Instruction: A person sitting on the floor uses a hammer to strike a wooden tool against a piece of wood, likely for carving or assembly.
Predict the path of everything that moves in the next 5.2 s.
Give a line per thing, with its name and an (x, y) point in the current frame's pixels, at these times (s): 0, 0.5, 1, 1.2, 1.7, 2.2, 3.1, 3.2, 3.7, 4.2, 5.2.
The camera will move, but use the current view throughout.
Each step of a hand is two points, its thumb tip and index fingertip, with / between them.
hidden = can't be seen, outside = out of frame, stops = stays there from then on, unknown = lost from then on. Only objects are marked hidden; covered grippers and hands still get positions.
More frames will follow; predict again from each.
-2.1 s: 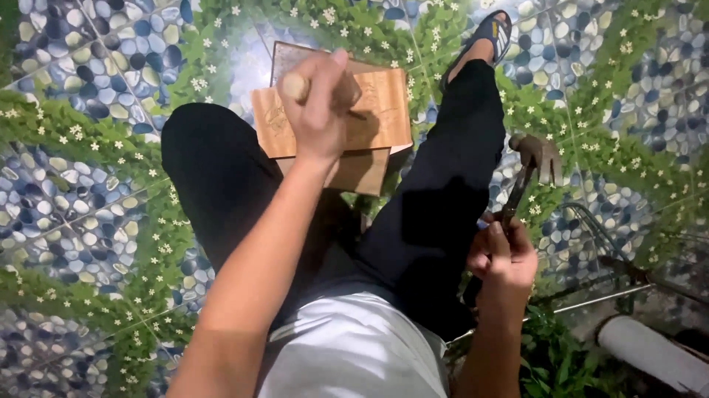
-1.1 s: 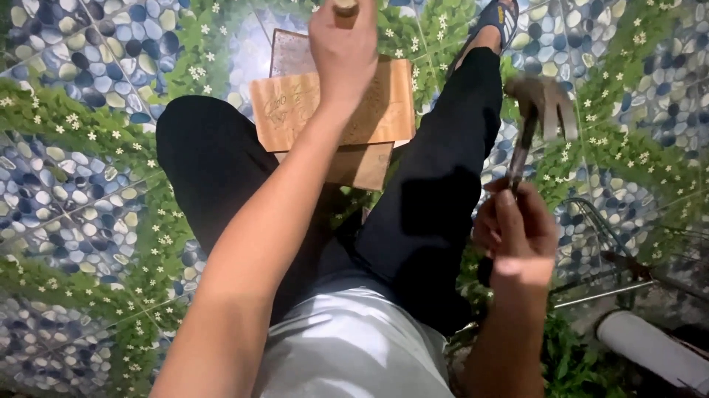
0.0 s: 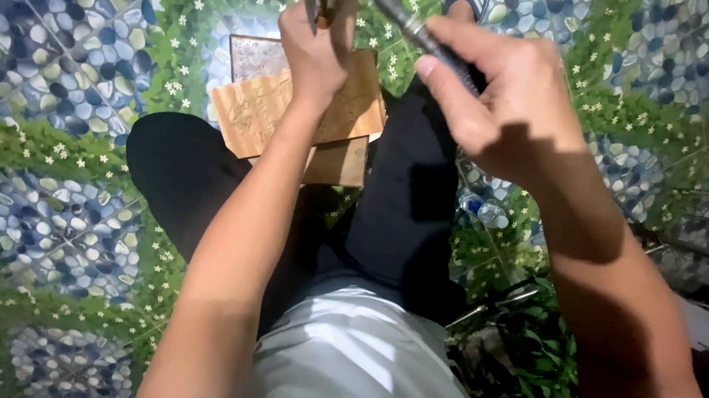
claw hammer: (408, 24) (394, 29) (384, 32) (384, 35) (459, 160) (466, 234) (468, 230) (469, 230) (449, 200) (387, 148) (430, 103)
wooden-handled chisel: (323, 40) (320, 32) (317, 32) (321, 35) (279, 43) (230, 119) (247, 82) (247, 80) (293, 87) (298, 83) (261, 84)
left hand: outside/(328, 31) outside/(326, 13) (328, 8)/(321, 14) (333, 17)/(321, 18) outside/(287, 42) (235, 69)/(254, 113) (266, 50)/(260, 88) (265, 46)/(262, 85) (315, 50)/(308, 88) (321, 46)/(308, 92) (277, 43)/(272, 89)
right hand: (428, 61)/(419, 26) (414, 57)/(412, 74) (405, 64)/(396, 36) (403, 67)/(398, 32) (450, 196)/(444, 174) (453, 262)/(445, 274) (457, 261)/(443, 259) (458, 259)/(445, 263) (437, 229)/(425, 250) (388, 177)/(381, 157) (425, 141)/(410, 129)

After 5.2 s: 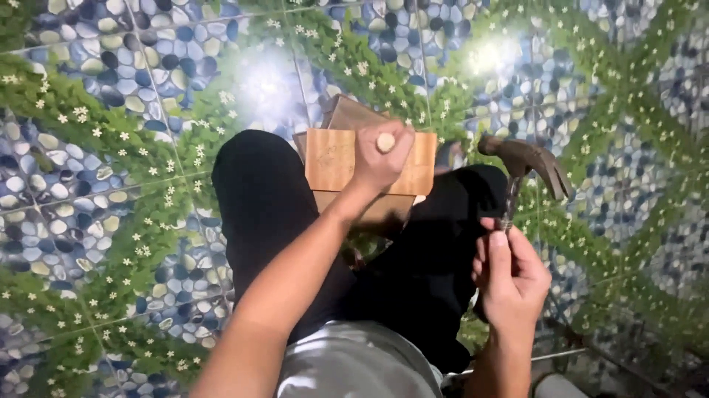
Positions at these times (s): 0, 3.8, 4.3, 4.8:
claw hammer: (508, 210) hidden hidden (486, 222)
wooden-handled chisel: (382, 150) hidden (417, 140) (433, 162)

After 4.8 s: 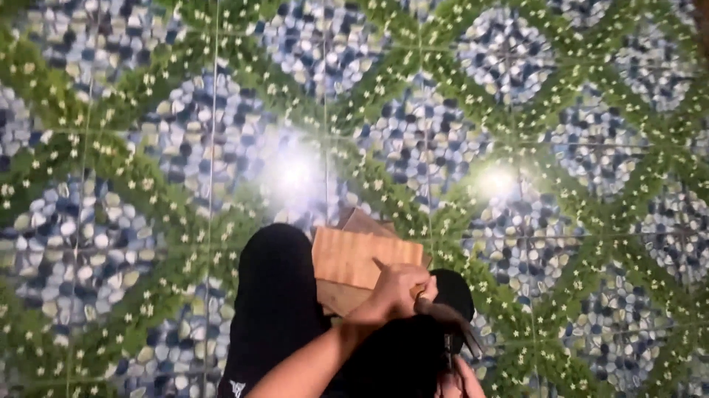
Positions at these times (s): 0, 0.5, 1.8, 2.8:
claw hammer: (450, 349) (450, 362) (468, 376) (470, 374)
wooden-handled chisel: (401, 281) (398, 282) (408, 295) (408, 292)
left hand: (432, 280)/(416, 293) (438, 281)/(419, 296) (435, 307)/(435, 314) (441, 300)/(437, 311)
right hand: (447, 371)/(451, 355) (449, 384)/(457, 366) (464, 392)/(460, 377) (466, 391)/(474, 376)

